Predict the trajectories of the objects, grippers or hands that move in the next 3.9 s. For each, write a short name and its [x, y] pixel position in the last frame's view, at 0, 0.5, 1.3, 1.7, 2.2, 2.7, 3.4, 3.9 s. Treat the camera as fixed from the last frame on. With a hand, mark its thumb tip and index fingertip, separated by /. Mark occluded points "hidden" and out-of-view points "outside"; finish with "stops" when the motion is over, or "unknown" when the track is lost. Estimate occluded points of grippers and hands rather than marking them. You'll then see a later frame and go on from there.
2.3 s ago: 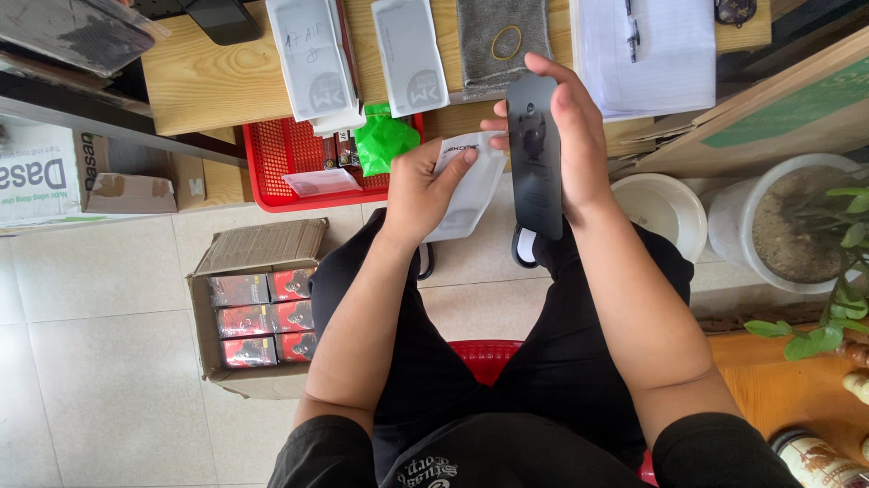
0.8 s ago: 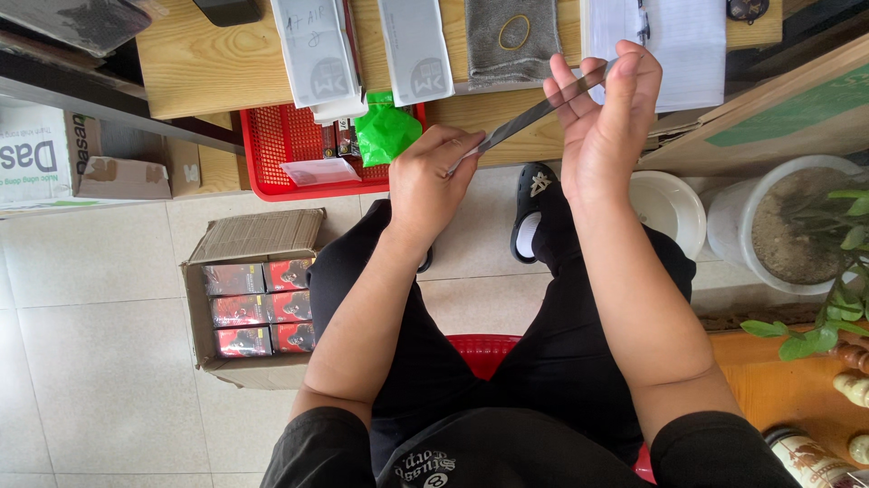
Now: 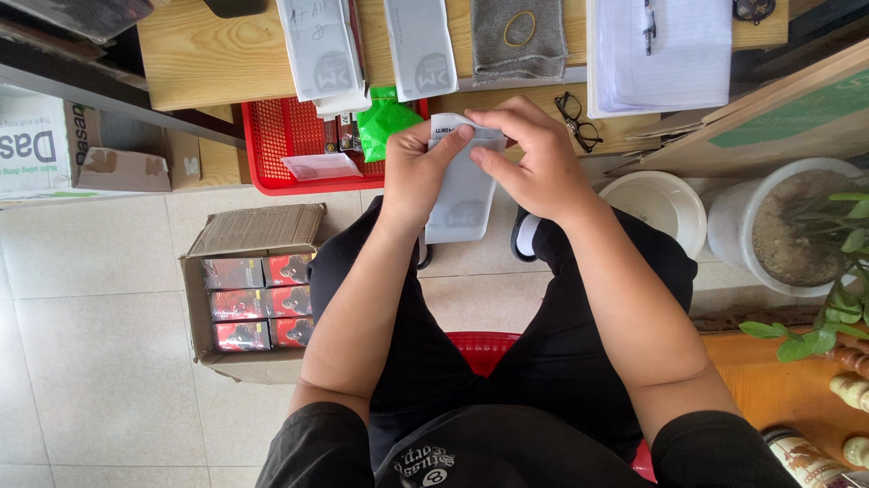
white translucent sleeve with logo: [462, 182] [479, 166] [411, 152] [456, 125] [493, 147] [472, 169] [416, 133] [417, 107]
left hand: [467, 138]/[470, 141] [490, 167]/[486, 152] [346, 83]/[359, 125] [438, 111]/[432, 133] [480, 136]/[461, 154] [458, 113]/[459, 146] [371, 88]/[394, 102] [353, 79]/[366, 93]
right hand: [470, 155]/[468, 120] [503, 137]/[506, 108] [427, 222]/[431, 236] [462, 169]/[443, 165] [534, 103]/[529, 126] [469, 126]/[477, 151] [450, 170]/[451, 190] [459, 163]/[458, 181]

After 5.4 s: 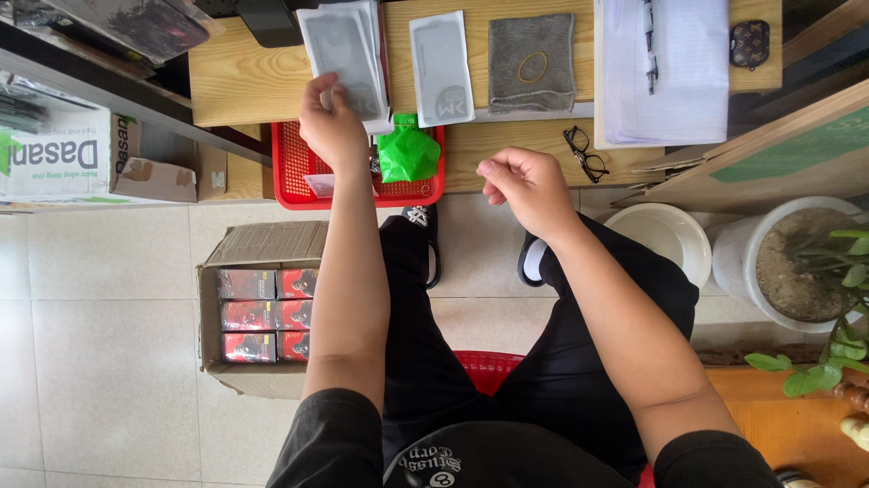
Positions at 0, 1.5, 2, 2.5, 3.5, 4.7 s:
white translucent sleeve with logo: [441, 69] [443, 72] [491, 103] [408, 174] [483, 204] [511, 230]
black glass screen protector: hidden hidden hidden hidden [504, 121] [529, 178]
left hand: [334, 99]/[337, 87] [444, 119]/[444, 133] [488, 168]/[486, 172] [397, 143]/[467, 137] [497, 179]/[521, 180] [484, 180]/[560, 179]
right hand: [483, 172]/[484, 190] [494, 165]/[491, 171] [490, 144]/[489, 158] [456, 212]/[457, 240] [565, 148]/[520, 96] [596, 109]/[539, 94]

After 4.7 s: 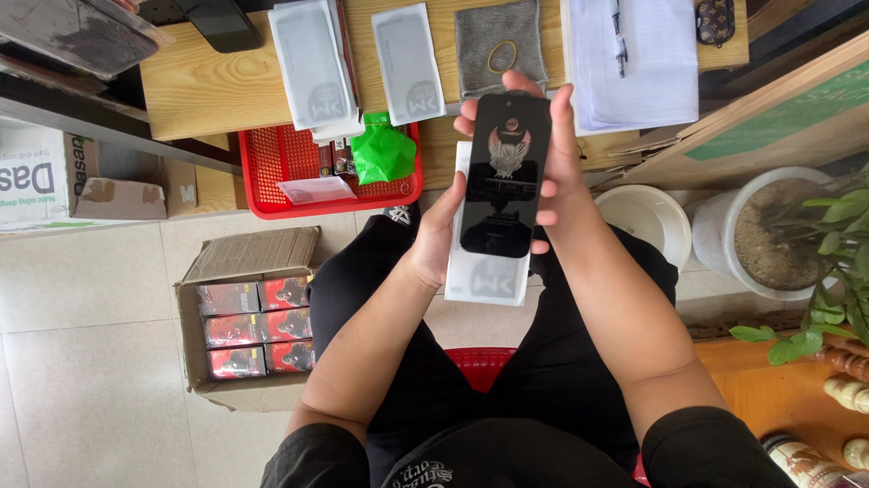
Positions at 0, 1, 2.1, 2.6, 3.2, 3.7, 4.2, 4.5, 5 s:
white translucent sleeve with logo: [489, 233] [453, 193] [370, 154] [446, 190] [397, 169] [411, 177] [445, 199] stops
black glass screen protector: [505, 174] [457, 191] [377, 151] [451, 188] [401, 167] [415, 174] [451, 200] [461, 204] [456, 198]
left hand: [459, 179]/[537, 172] [423, 153]/[483, 151] [322, 121]/[358, 81] [420, 149]/[469, 143] [355, 131]/[395, 86] [368, 135]/[417, 93] [427, 155]/[475, 150] [440, 159]/[492, 137] [424, 162]/[472, 123]
right hand: [568, 98]/[509, 87] [495, 179]/[469, 114] [419, 290]/[378, 246] [471, 205]/[438, 153] [424, 303]/[381, 254] [425, 282]/[382, 240] [468, 233]/[426, 171] [483, 206]/[454, 136] [475, 197]/[458, 126]

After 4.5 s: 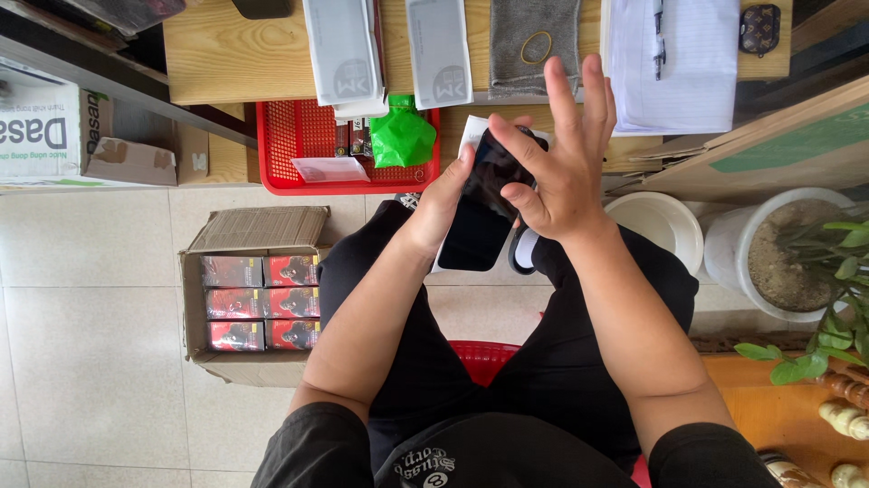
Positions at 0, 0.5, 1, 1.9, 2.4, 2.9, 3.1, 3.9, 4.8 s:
white translucent sleeve with logo: [478, 195] [478, 189] [471, 177] [419, 144] [400, 136] [393, 140] [392, 140] [397, 150] [478, 191]
black glass screen protector: [489, 197] [485, 189] [478, 176] [412, 136] [403, 128] [397, 128] [397, 127] [418, 136] [498, 190]
left hand: [473, 148]/[526, 130] [458, 150]/[507, 114] [439, 133]/[513, 136] [383, 108]/[429, 95] [349, 95]/[368, 52] [332, 102]/[364, 59] [330, 103]/[364, 61] [376, 102]/[385, 62] [519, 197]/[511, 118]
right hand: [513, 201]/[489, 126] [505, 190]/[494, 115] [521, 184]/[516, 100] [470, 294]/[431, 228] [451, 276]/[417, 216] [484, 244]/[459, 175] [483, 248]/[457, 182] [472, 277]/[427, 220] [547, 177]/[502, 132]

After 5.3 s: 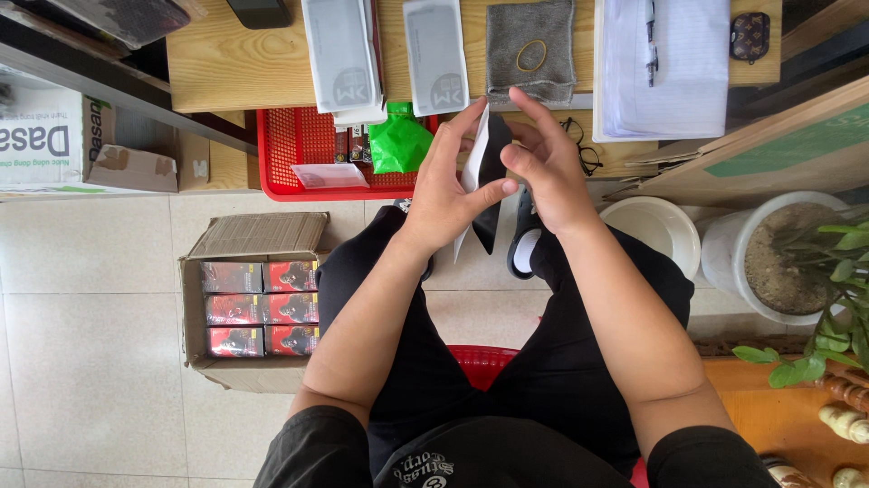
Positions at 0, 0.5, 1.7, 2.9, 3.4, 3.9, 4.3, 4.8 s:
white translucent sleeve with logo: [472, 176] [446, 164] [453, 165] [458, 168] [461, 168] stops
black glass screen protector: [490, 180] [530, 173] stops
left hand: [517, 190]/[483, 108] [472, 170]/[452, 101] [477, 150]/[462, 103] [481, 147]/[473, 107] [479, 148]/[475, 111] [481, 153]/[481, 110] stops
right hand: [508, 157]/[512, 100] [578, 134]/[525, 90] [589, 136]/[526, 105] [584, 126]/[507, 105] [588, 123]/[509, 102] [588, 107]/[503, 114] [583, 111]/[519, 99] [593, 123]/[517, 110]

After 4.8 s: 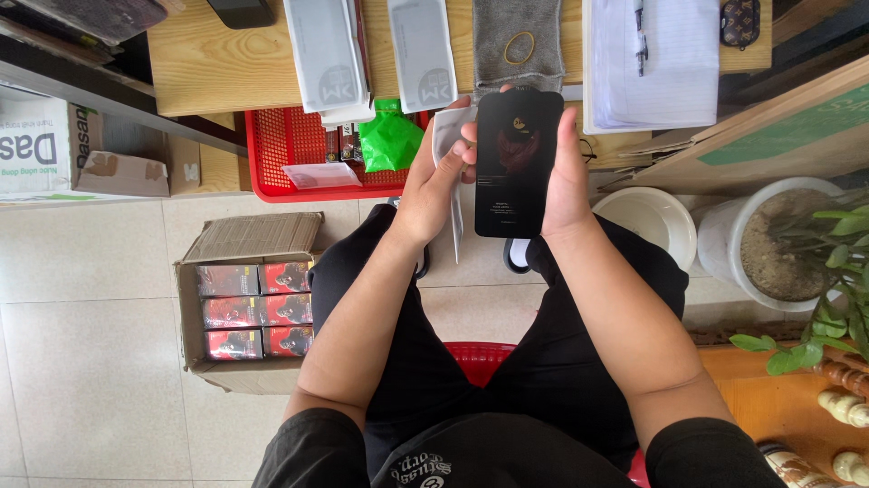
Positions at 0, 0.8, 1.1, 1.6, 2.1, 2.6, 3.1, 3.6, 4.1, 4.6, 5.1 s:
white translucent sleeve with logo: [452, 168] [452, 171] [452, 172] [454, 166] [446, 192] [435, 191] [434, 189] [433, 190] [433, 191] [440, 190] [477, 176]
black glass screen protector: [517, 163] [517, 164] [515, 162] [508, 144] [460, 138] [451, 142] [452, 143] [452, 144] [453, 146] [452, 136] [502, 146]
left hand: [464, 147]/[468, 109] [463, 148]/[472, 107] [461, 146]/[470, 105] [475, 160]/[460, 102] [432, 146]/[488, 132] [413, 146]/[466, 123] [415, 141]/[464, 119] [416, 142]/[466, 120] [414, 143]/[468, 122] [412, 129]/[473, 122] [479, 159]/[497, 128]
right hand: [577, 115]/[501, 104] [575, 118]/[493, 106] [573, 112]/[492, 100] [548, 121]/[529, 73] [539, 123]/[513, 88] [498, 151]/[485, 135] [498, 152]/[485, 143] [495, 153]/[483, 143] [498, 156]/[484, 144] [504, 135]/[491, 111] [506, 137]/[544, 69]

